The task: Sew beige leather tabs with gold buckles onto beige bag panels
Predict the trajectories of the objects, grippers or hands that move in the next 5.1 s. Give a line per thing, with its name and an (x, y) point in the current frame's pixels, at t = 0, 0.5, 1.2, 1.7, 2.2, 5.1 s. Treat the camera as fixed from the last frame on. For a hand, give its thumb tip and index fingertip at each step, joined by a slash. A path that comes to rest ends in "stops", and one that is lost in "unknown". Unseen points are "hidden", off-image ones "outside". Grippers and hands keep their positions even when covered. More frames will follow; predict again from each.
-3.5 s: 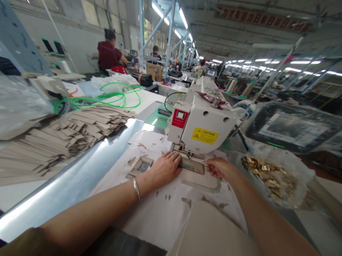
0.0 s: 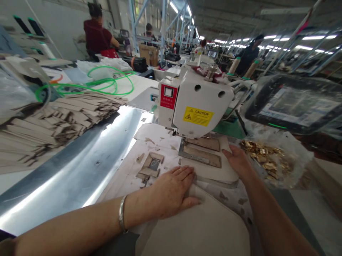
left hand: (201, 203)/(196, 175) (201, 199)/(196, 178) (202, 194)/(197, 181) stops
right hand: (225, 150)/(222, 149) (229, 176)/(226, 160) (231, 188)/(223, 181) (225, 171)/(223, 166) (224, 168)/(225, 164) unknown

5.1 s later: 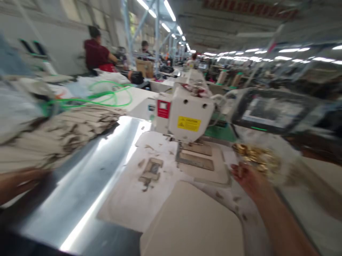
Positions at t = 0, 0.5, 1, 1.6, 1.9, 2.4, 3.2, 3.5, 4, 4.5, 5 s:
beige bag panel: (203, 164) (203, 164) (203, 164) (203, 164) (203, 164) (203, 164) (203, 164) (203, 164) (203, 164) (203, 164) (211, 165)
beige leather tab: hidden hidden (189, 160) (218, 167) (211, 158) (209, 157) (210, 155) (210, 156) (209, 157) (213, 157) (204, 155)
gold buckle: hidden (226, 170) (225, 172) (222, 169) (223, 161) (217, 158) (220, 155) (221, 159) stops

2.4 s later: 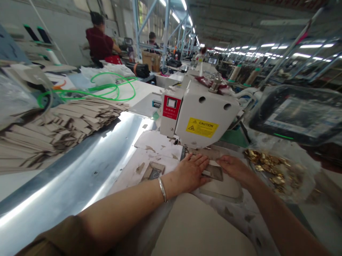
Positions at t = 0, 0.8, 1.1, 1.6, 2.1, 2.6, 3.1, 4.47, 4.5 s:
beige bag panel: (215, 178) (215, 178) (215, 178) (215, 178) (215, 178) (220, 182) (216, 180) (191, 170) (192, 170)
beige leather tab: (212, 163) (213, 162) (213, 162) (212, 163) (216, 164) (207, 161) (205, 161) (187, 152) (188, 152)
gold buckle: (221, 165) (225, 162) (225, 167) (225, 168) (222, 168) (225, 169) (222, 168) (204, 158) (205, 158)
right hand: (215, 161)/(218, 165) (219, 161)/(224, 164) (218, 163)/(226, 162) (219, 163)/(225, 163) (218, 164)/(224, 166) (218, 166)/(224, 167) (220, 165)/(224, 168) (202, 156)/(204, 157) (203, 157)/(205, 157)

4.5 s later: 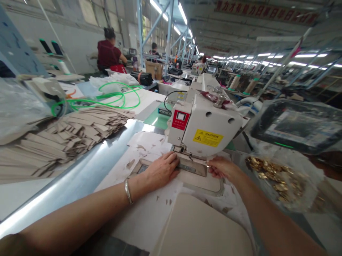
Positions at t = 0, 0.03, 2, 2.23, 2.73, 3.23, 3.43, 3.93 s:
beige bag panel: (206, 229) (206, 229) outside outside (223, 179) (217, 179) stops
left hand: (179, 171)/(180, 163) (179, 171)/(180, 164) (222, 224)/(222, 219) outside/(241, 235) (212, 239)/(212, 202) (204, 216)/(202, 197) (203, 209)/(203, 199) (204, 208)/(203, 202)
right hand: (207, 163)/(208, 164) (208, 164)/(210, 165) outside (306, 244)/(295, 235) (235, 171)/(232, 167) (232, 169)/(233, 162) (244, 196)/(236, 188) (245, 220)/(236, 204)

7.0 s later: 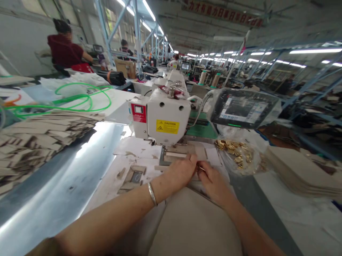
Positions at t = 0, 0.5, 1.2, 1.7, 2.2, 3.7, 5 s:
beige bag panel: (186, 155) (186, 155) (186, 155) (186, 155) (186, 155) (192, 167) (169, 167)
beige leather tab: (194, 164) (193, 158) (190, 157) (190, 155) (191, 156) (187, 157) (163, 152)
gold buckle: (200, 168) (202, 158) (198, 158) (199, 158) (199, 159) (199, 159) (179, 154)
left hand: (193, 166)/(194, 164) (192, 172)/(189, 155) (187, 168)/(187, 155) (187, 168)/(187, 156) (187, 168)/(187, 155) (179, 167)/(180, 158) (152, 164)/(152, 159)
right hand: (201, 170)/(194, 168) (196, 155)/(202, 159) (196, 157)/(200, 160) (195, 155)/(200, 153) (196, 156)/(198, 154) (196, 157)/(199, 158) (178, 154)/(178, 156)

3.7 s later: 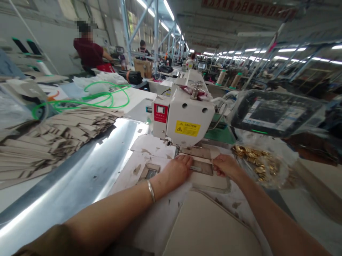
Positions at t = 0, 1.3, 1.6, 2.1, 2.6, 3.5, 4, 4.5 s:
beige bag panel: (207, 171) (185, 169) (176, 166) (191, 167) (206, 169) (229, 160) (266, 168) (338, 185)
beige bag panel: (208, 228) (208, 228) (208, 228) (208, 228) (208, 228) (208, 228) (208, 228) (216, 247)
beige leather tab: (201, 160) (177, 153) (170, 150) (184, 153) (198, 156) (228, 157) hidden hidden
gold buckle: (214, 164) (193, 157) (185, 155) (199, 157) (214, 161) (246, 156) hidden hidden
left hand: (193, 170)/(194, 161) (166, 164)/(166, 158) (159, 160)/(159, 154) (172, 162)/(173, 157) (183, 171)/(187, 163) (195, 202)/(199, 194) (205, 212)/(208, 199) (201, 202)/(206, 201)
right hand: (211, 161)/(214, 163) (192, 157)/(193, 158) (184, 154)/(185, 156) (198, 155)/(198, 157) (211, 158)/(214, 160) (242, 158)/(246, 159) unknown

